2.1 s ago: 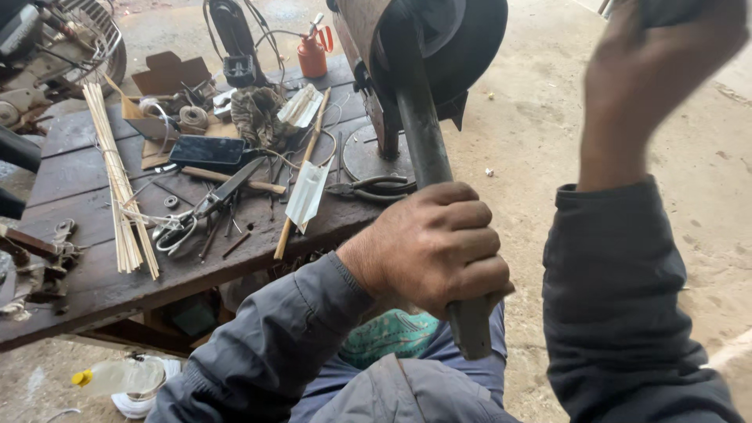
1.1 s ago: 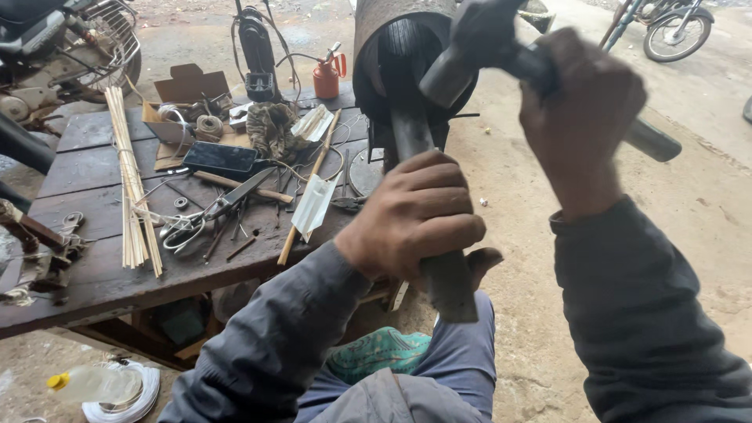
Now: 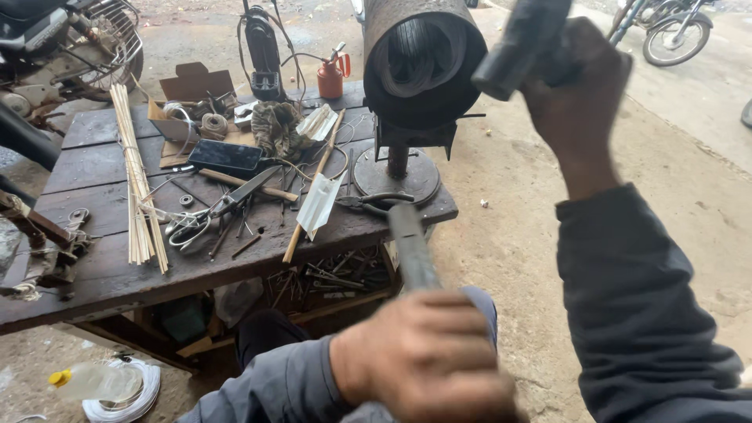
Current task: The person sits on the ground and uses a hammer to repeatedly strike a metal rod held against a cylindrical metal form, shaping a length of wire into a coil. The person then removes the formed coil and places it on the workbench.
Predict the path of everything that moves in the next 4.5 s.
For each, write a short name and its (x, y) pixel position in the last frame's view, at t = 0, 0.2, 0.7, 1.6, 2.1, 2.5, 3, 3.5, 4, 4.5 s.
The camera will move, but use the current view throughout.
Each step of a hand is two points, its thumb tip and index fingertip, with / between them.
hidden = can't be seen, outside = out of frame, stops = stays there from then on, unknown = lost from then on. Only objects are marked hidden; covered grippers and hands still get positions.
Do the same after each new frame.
ball-peen hammer: (543, 49) (515, 53) (500, 63) (542, 126) (546, 121) (629, 96) (507, 74) (536, 38) (652, 106) (600, 23)
thick metal rod: (425, 294) (383, 212) (374, 88) (386, 66) (297, 101) (466, 196) (505, 184) (494, 180) (497, 271) (495, 187)
rusty metal cylinder with wire coils: (421, 47) (426, 49) (437, 54) (428, 49) stops
left hand: (498, 394)/(485, 368) (423, 203)/(409, 180) (388, 101)/(373, 42) (388, 86)/(381, 24) (426, 91)/(430, 73) (530, 326)/(531, 315) (551, 257)/(559, 249) (540, 253)/(556, 242) (546, 404)/(552, 376) (552, 278)/(554, 259)
right hand: (523, 60)/(546, 60) (477, 59)/(514, 27) (472, 74)/(490, 63) (493, 122)/(506, 114) (512, 130)/(516, 132) (576, 89)/(579, 90) (560, 30)/(573, 23) (583, 33)/(597, 21) (623, 114)/(638, 103) (598, 51)/(616, 31)

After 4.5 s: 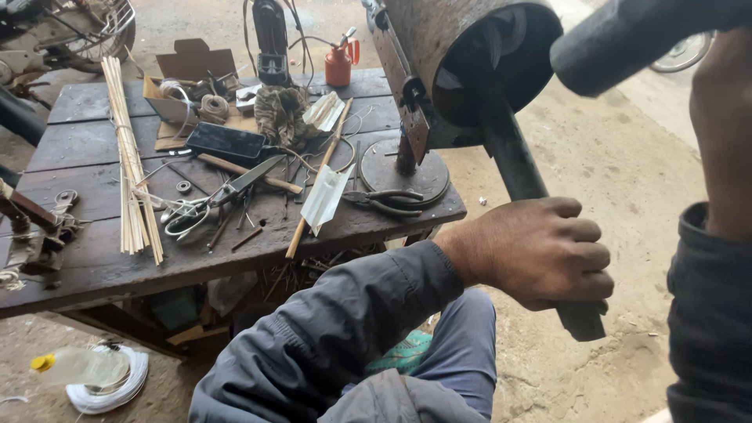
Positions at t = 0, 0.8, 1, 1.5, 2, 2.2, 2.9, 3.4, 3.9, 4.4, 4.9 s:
ball-peen hammer: (658, 29) (603, 106) (547, 92) (559, 95) (556, 106) (506, 106) (552, 91) (529, 97) (435, 149) (343, 157) (430, 208)
thick metal rod: (529, 200) (461, 308) (429, 350) (403, 350) (390, 355) (391, 352) (351, 360) (350, 355) (353, 351) (353, 367) (356, 369)
rusty metal cylinder with wire coils: (472, 45) (472, 45) (474, 40) (505, 64) (502, 62) (471, 55) (400, 55) (422, 30) (470, 64) stops
left hand: (586, 302)/(591, 282) (524, 400)/(529, 392) (499, 399)/(517, 391) (464, 395)/(463, 372) (452, 383)/(446, 368) (450, 381)/(448, 365) (406, 383)/(404, 367) (398, 373)/(407, 353) (400, 369)/(406, 353) (408, 385)/(401, 370) (411, 388)/(405, 372)
right hand: (652, 60)/(675, 40) (564, 118)/(582, 99) (527, 110)/(554, 89) (544, 87)/(547, 81) (553, 91)/(550, 89) (482, 112)/(494, 113) (541, 70)/(539, 80) (514, 86)/(512, 104) (419, 144)/(427, 135) (346, 167)/(346, 147) (414, 191)/(399, 191)

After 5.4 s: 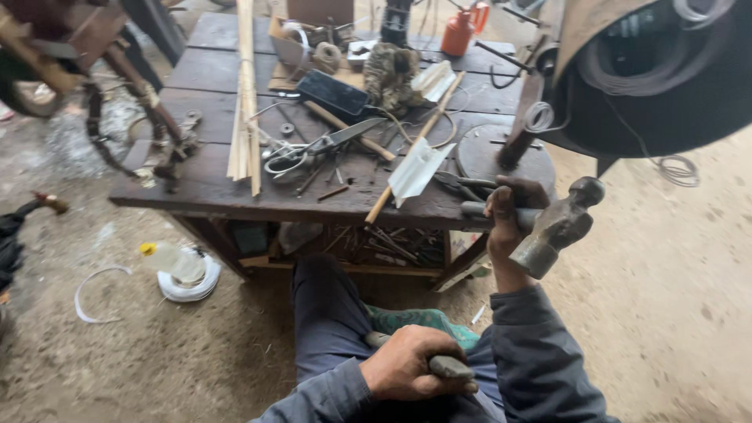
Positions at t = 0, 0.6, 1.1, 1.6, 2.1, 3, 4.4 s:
ball-peen hammer: (541, 221) (568, 286) outside outside outside hidden outside
thick metal rod: (414, 352) (428, 342) (597, 360) (563, 367) (660, 364) (694, 260) outside
rusty metal cylinder with wire coils: (652, 65) (652, 65) (652, 65) (664, 60) (706, 54) (746, 60) (746, 60)
left hand: (469, 391)/(459, 368) outside outside outside outside outside outside
right hand: (501, 190)/(501, 184) (529, 249)/(526, 248) outside (713, 106)/outside (715, 135)/(706, 154) outside outside

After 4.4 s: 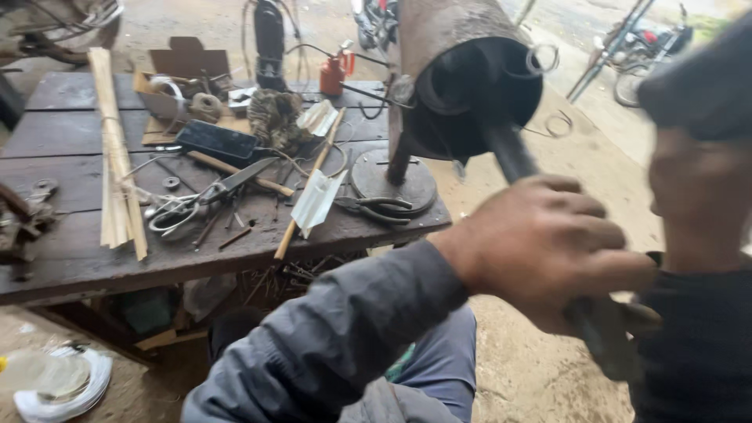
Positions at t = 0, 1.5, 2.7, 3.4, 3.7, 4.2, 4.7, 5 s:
ball-peen hammer: (705, 94) (622, 54) (680, 72) (526, 126) (537, 97) (707, 96) (626, 109) (578, 117)
thick metal rod: (541, 211) (485, 172) (495, 194) (465, 216) (479, 221) (479, 208) (458, 211) (478, 204)
rusty metal cylinder with wire coils: (464, 71) (464, 71) (464, 71) (482, 52) (482, 56) (464, 73) stops
left hand: (617, 318)/(627, 272) (578, 294)/(567, 236) (584, 293)/(542, 272) (520, 363)/(488, 323) (534, 356)/(499, 324) (534, 358)/(500, 316) (484, 353)/(471, 314) (537, 371)/(497, 301)
right hand: (637, 104)/(648, 107) (610, 68)/(631, 75) (632, 105)/(656, 99) (481, 136)/(498, 128) (505, 115)/(526, 110) (672, 98)/(682, 106) (634, 64)/(634, 73) (573, 102)/(588, 95)

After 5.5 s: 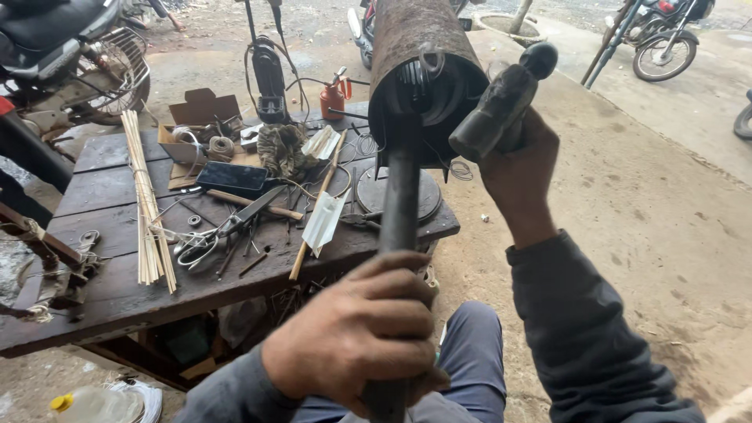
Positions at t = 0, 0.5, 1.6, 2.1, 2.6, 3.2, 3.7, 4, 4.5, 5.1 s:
ball-peen hammer: (499, 115) (509, 74) (618, 79) (531, 139) (646, 74) (636, 57) (657, 66) (539, 74) (564, 105) (683, 110)
thick metal rod: (397, 253) (450, 263) (474, 209) (449, 210) (454, 209) (457, 195) (493, 232) (494, 275) (482, 281) (496, 217)
rusty metal cylinder with wire coils: (425, 76) (433, 70) (428, 75) (428, 75) (428, 75) (428, 75) (428, 75) (428, 75) (449, 88) (454, 81)
left hand: (444, 393)/(432, 363) (490, 396)/(468, 377) (532, 316)/(509, 294) (508, 304)/(485, 286) (512, 312)/(494, 293) (529, 289)/(499, 268) (577, 375)/(542, 336) (562, 408)/(535, 385) (526, 396)/(546, 380) (575, 329)/(551, 298)
right hand: (471, 127)/(490, 112) (492, 91)/(499, 64) (591, 98)/(602, 89) (544, 116)/(544, 117) (571, 94)/(579, 90) (565, 92)/(572, 89) (594, 89)/(605, 85) (493, 91)/(519, 65) (495, 119)/(519, 88) (633, 99)/(649, 96)

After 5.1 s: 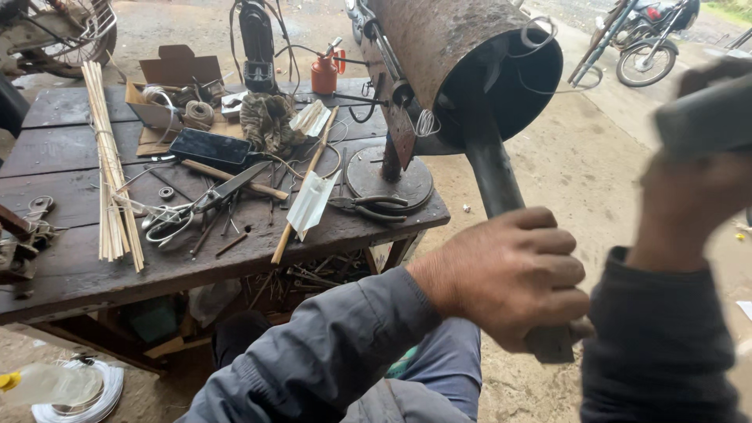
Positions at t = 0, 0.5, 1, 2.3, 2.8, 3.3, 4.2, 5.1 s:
ball-peen hammer: (711, 118) (675, 48) (585, 110) (568, 43) (544, 112) (535, 67) (673, 118) (718, 46)
thick metal rod: (508, 217) (542, 200) (523, 217) hidden (476, 326) (484, 291) (504, 205) (538, 199)
rusty metal cylinder with wire coils: (472, 61) (472, 61) (472, 61) (461, 61) stops
left hand: (586, 342)/(561, 308) (638, 315)/(601, 275) (629, 305)/(588, 274) unknown
right hand: (660, 101)/(676, 100) (665, 64)/(672, 64) (640, 86)/(636, 94) (537, 49)/(563, 54) (501, 114)/(523, 107) (516, 78)/(532, 74) (692, 38)/(682, 55) (657, 55)/(672, 52)

